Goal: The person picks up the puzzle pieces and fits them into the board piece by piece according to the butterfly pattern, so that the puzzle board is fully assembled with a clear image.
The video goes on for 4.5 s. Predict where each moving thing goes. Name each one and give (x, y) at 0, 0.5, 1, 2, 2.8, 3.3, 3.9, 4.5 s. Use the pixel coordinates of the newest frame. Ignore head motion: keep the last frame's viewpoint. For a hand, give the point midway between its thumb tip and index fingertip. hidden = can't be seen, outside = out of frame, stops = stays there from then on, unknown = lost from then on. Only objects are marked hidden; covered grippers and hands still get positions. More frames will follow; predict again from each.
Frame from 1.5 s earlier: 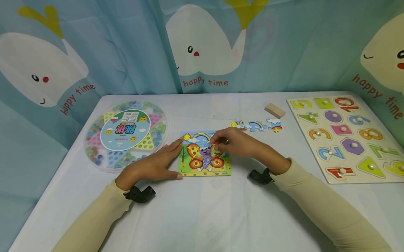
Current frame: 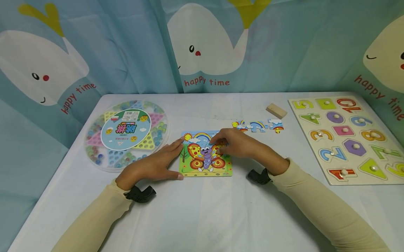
right hand: (222, 148) (222, 151) (222, 150) (234, 129) (246, 120) (246, 122) (245, 124) (247, 126)

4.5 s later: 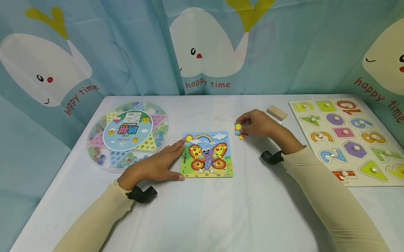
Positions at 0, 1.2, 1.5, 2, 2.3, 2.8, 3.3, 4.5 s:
sun puzzle piece: (240, 130) (234, 128) (224, 126) (209, 130) (200, 134) (191, 137) (190, 140) (191, 140)
right hand: (247, 127) (242, 120) (233, 119) (217, 123) (207, 127) (197, 131) (196, 136) (197, 135)

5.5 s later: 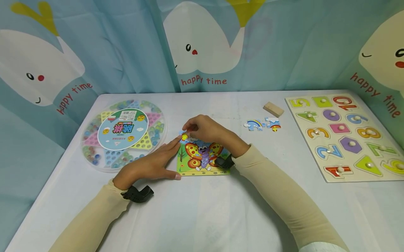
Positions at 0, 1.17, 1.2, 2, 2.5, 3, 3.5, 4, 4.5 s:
right hand: (193, 133) (195, 139) (195, 139) (193, 140) (196, 134) (210, 127) (227, 120) (248, 117) (261, 121)

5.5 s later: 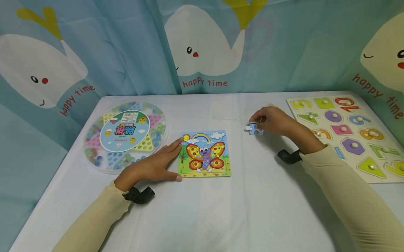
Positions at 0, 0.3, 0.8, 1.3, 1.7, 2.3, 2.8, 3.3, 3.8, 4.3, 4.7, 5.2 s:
blue rainbow puzzle piece: (254, 128) (253, 129) (246, 125) (231, 124) (221, 126) (207, 131) (202, 136) stops
right hand: (262, 124) (261, 124) (254, 120) (240, 119) (229, 120) (215, 126) (207, 133) stops

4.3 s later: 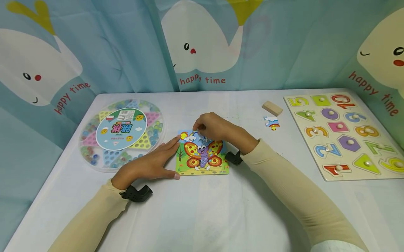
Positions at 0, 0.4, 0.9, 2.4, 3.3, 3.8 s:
right hand: (204, 133) (205, 132) (204, 132) (240, 124) (272, 121) (275, 125)

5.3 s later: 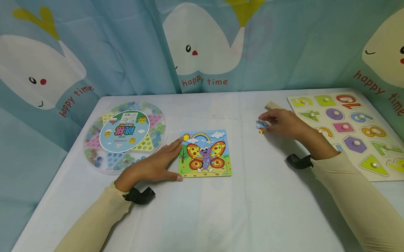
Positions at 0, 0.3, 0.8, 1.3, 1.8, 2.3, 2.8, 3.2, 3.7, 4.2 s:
cloud and wingtip puzzle piece: (263, 126) (263, 126) (260, 128) (259, 130) (253, 128) (240, 128) (229, 130) (221, 134) (219, 136) (218, 136)
right hand: (271, 124) (269, 124) (268, 123) (267, 123) (261, 120) (249, 121) (236, 123) (229, 127) (225, 130) (224, 132)

